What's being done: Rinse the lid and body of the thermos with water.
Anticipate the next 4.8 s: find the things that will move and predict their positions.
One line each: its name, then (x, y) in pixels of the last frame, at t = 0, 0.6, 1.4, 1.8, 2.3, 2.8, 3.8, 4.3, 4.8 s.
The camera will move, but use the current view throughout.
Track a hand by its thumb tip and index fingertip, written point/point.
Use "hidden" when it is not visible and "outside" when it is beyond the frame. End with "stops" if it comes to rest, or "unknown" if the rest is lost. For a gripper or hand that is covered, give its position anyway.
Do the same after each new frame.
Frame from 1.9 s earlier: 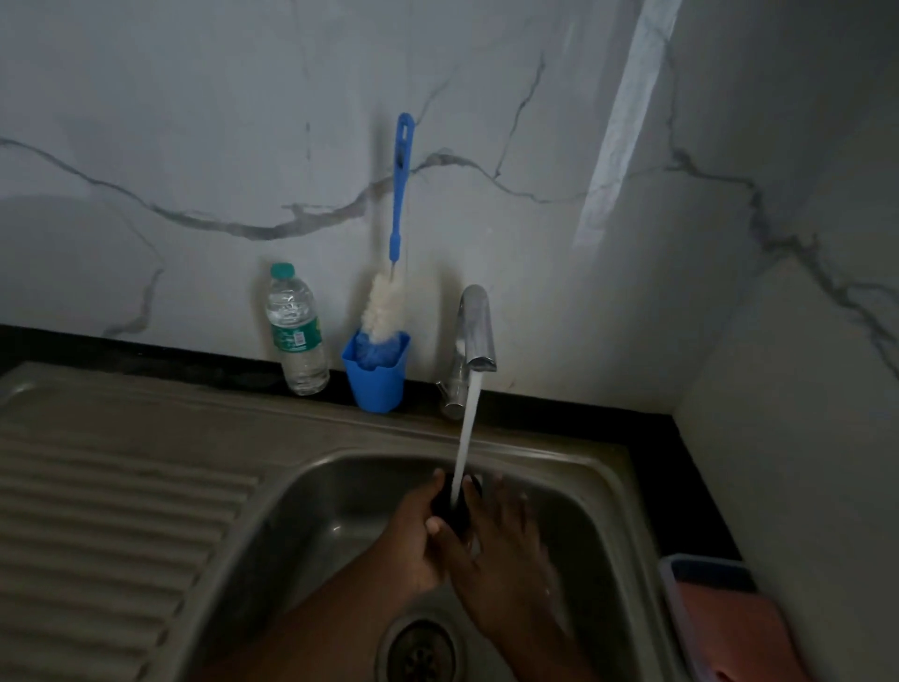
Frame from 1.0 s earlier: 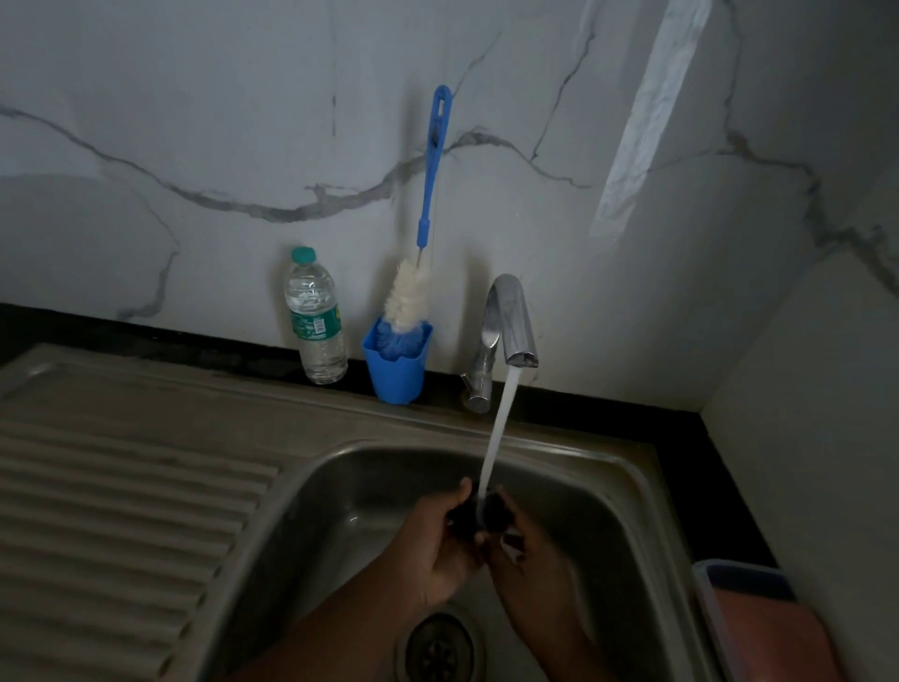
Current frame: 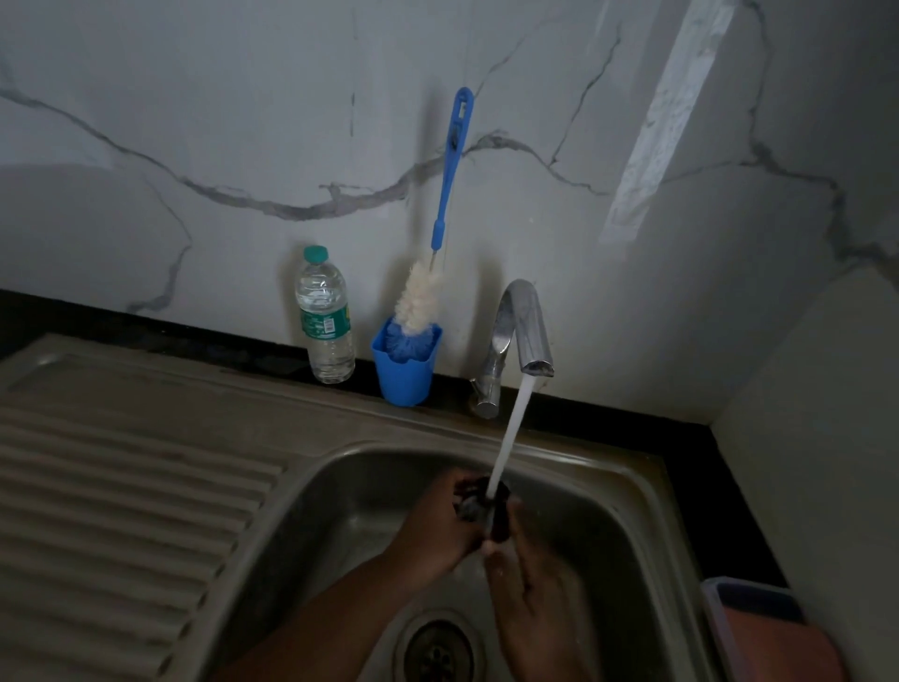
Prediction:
black thermos stopper lid: (483, 508) (485, 532) (474, 525) (474, 528) (463, 525) (477, 527) (490, 564) (450, 526) outside
left hand: (514, 528)/(493, 490) (478, 538)/(494, 516) (487, 562)/(486, 521) (495, 562)/(473, 492) (457, 505)/(486, 527) (475, 498)/(497, 512) (439, 510)/(451, 532) (365, 526)/(363, 514) outside
right hand: (482, 539)/(506, 499) (474, 540)/(495, 488) (485, 517)/(477, 504) (474, 518)/(474, 510) (471, 528)/(467, 514) (473, 552)/(499, 499) (459, 577)/(474, 565) (417, 557)/(445, 515) outside

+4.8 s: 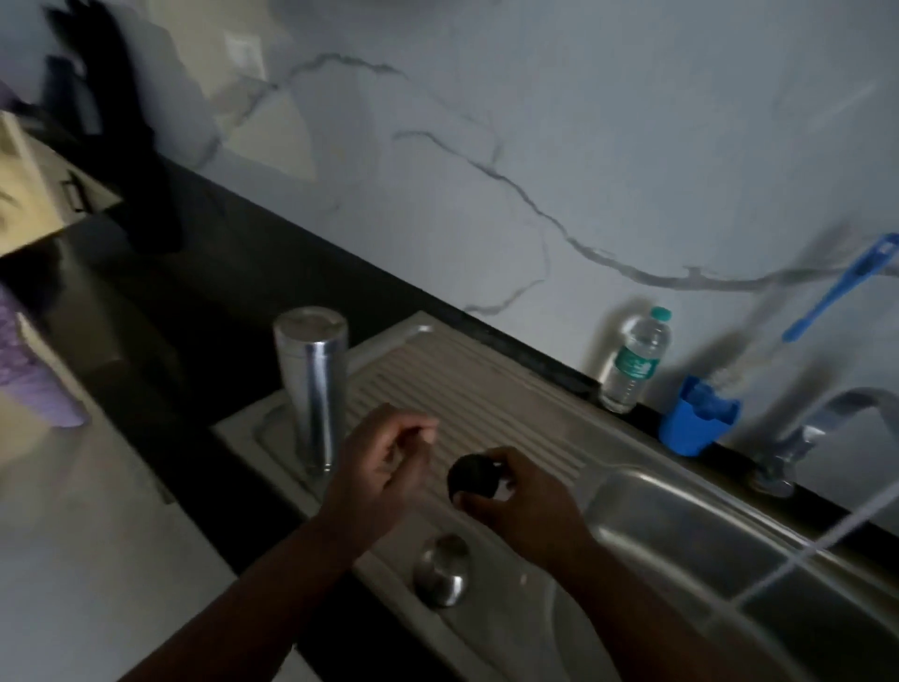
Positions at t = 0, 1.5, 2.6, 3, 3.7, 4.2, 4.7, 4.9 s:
steel thermos body: (315, 389) (783, 667) (746, 602) (729, 611) (775, 636) (769, 641) (763, 646) (769, 649)
left hand: (428, 428)/(435, 422) (872, 670)/(845, 659) (832, 611)/(780, 561) (779, 587)/(770, 576) outside/(763, 581) (842, 677)/(775, 598) (845, 631)/(764, 602) (816, 614)/(810, 636)
right hand: (458, 499)/(477, 462) (803, 618)/(795, 632) (794, 542)/(775, 556) (747, 543)/(772, 540) (800, 548)/(788, 554) (788, 548)/(777, 553) (813, 557)/(776, 553) (814, 558)/(772, 559)

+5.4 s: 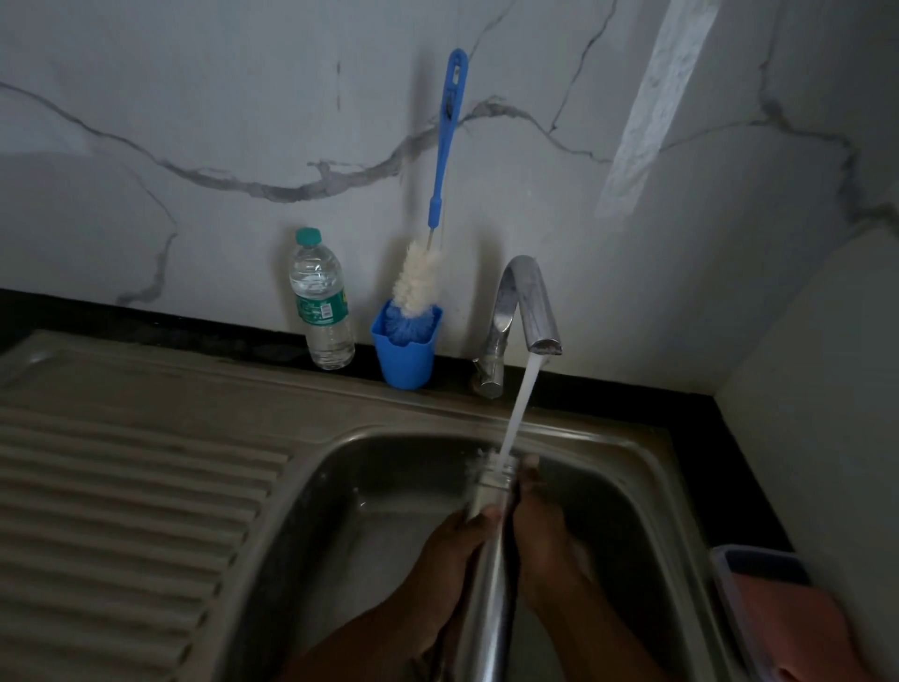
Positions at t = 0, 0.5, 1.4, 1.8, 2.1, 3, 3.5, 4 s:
steel thermos body: (483, 577) (477, 577) (514, 503) (525, 489) (486, 493) (469, 522) (469, 534) (464, 531)
left hand: (498, 515)/(511, 523) (469, 488)/(488, 507) (457, 464)/(477, 488) (517, 558)/(441, 454) (515, 533)/(489, 480) (462, 469)/(507, 497) (475, 495)/(505, 502) (465, 443)/(486, 461)
right hand: (522, 458)/(484, 473) (489, 475)/(465, 492) (554, 580)/(582, 488) (571, 460)/(606, 411) (531, 434)/(552, 398) (486, 495)/(485, 432) (475, 494)/(501, 435) (481, 498)/(466, 480)

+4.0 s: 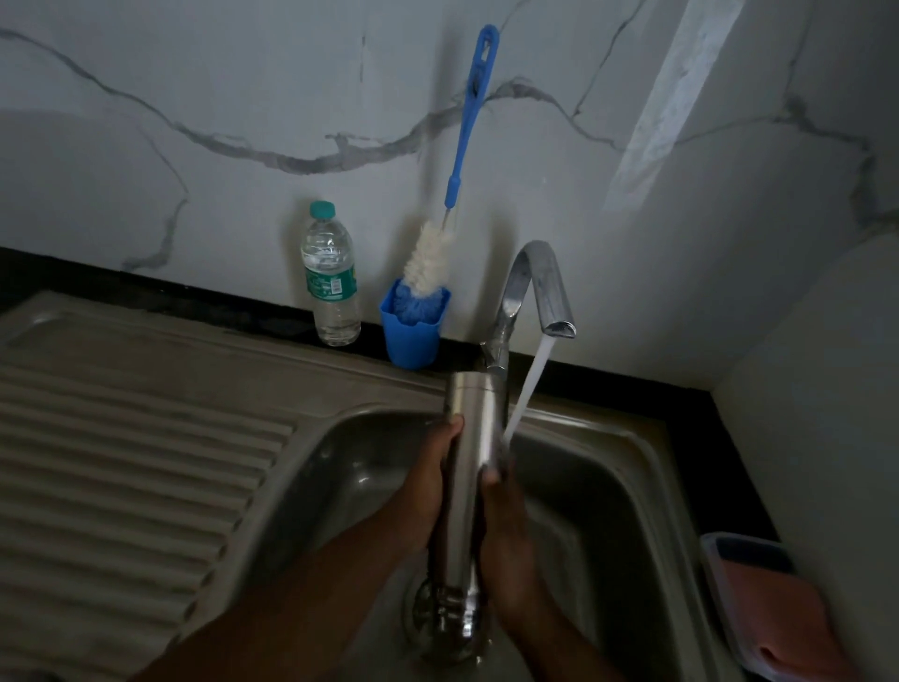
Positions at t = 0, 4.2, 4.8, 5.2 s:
steel thermos body: (465, 506) (529, 519) (463, 509) outside
left hand: (470, 422)/(488, 442) (562, 553)/(535, 458) (288, 426)/(311, 464) outside
right hand: (484, 475)/(469, 458) (514, 539)/(554, 460) (388, 517)/(498, 447) outside

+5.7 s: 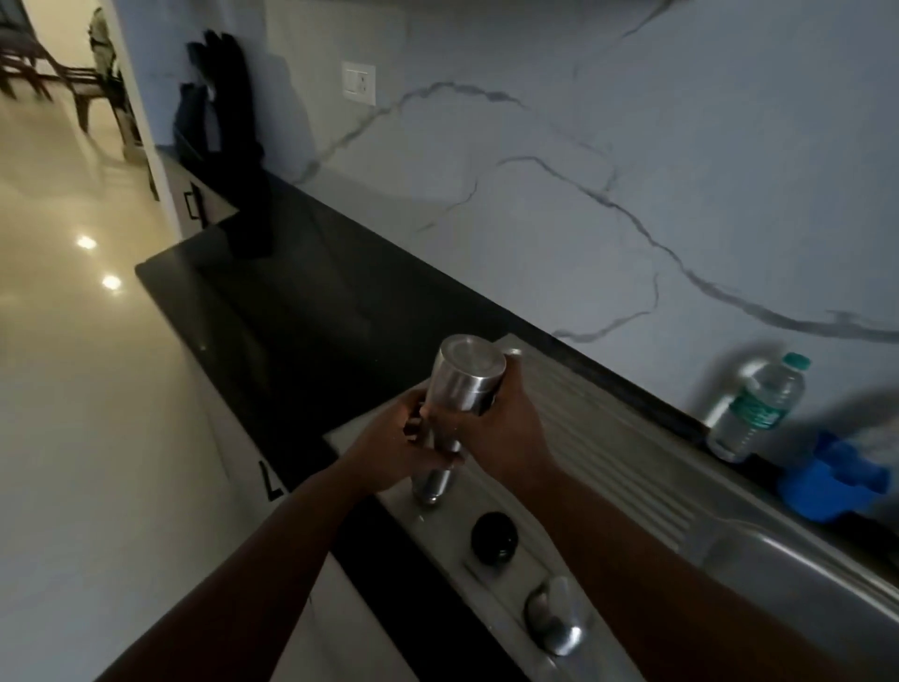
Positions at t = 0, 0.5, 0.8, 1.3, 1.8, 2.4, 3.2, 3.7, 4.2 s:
steel thermos body: (454, 415) (448, 422) (442, 429) stops
left hand: (459, 467)/(447, 402) (462, 477)/(443, 410) (471, 404)/(410, 313) outside/(880, 511) outside outside/(883, 605) outside outside outside
right hand: (425, 414)/(475, 363) (421, 430)/(465, 369) (483, 378)/(516, 341) (833, 656)/(827, 656) outside outside outside unknown

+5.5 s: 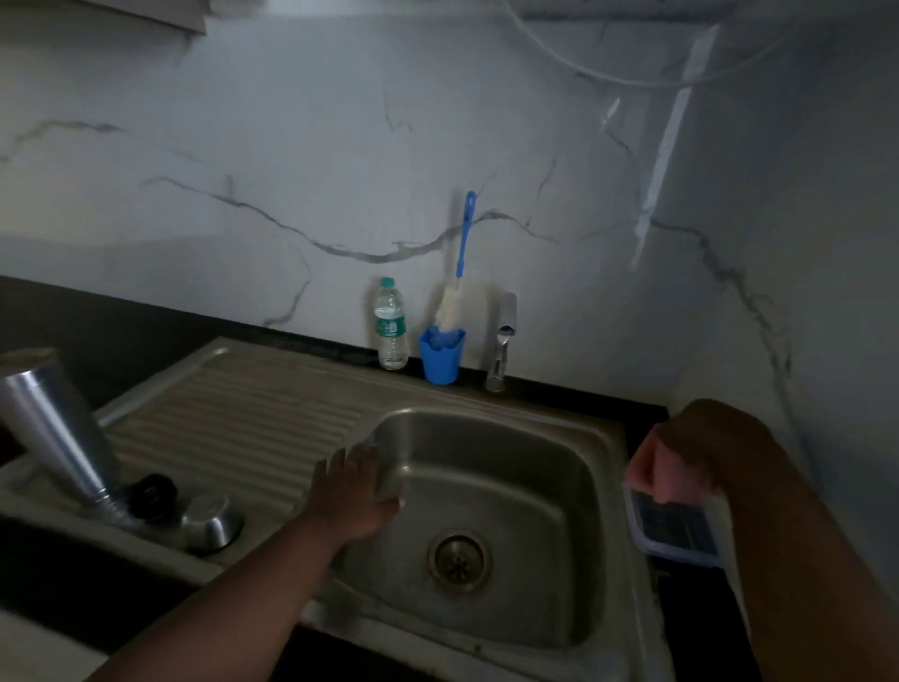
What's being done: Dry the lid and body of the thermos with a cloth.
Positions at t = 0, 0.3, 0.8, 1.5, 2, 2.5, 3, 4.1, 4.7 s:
steel thermos cup lid: (211, 523) (219, 506) (233, 476) (343, 414) (454, 398) (453, 384) (434, 392) (448, 393) (444, 400)
pink cloth: (669, 471) (487, 472) (261, 468) (305, 375) (455, 383) (462, 361) (419, 373) (448, 380) (439, 389)
left hand: (403, 496)/(373, 438) (297, 496)/(266, 447) (250, 504)/(234, 452) (362, 373)/(395, 385) (471, 375)/(490, 384) (453, 377)/(478, 370) (433, 351)/(460, 363) (452, 350)/(481, 373) (452, 366)/(477, 383)
right hand: (652, 505)/(643, 488) (470, 428)/(497, 455) (299, 453)/(292, 441) (324, 449)/(334, 360) (473, 423)/(473, 354) (474, 393)/(473, 332) (443, 408)/(443, 344) (454, 424)/(468, 358) (455, 444)/(448, 367)

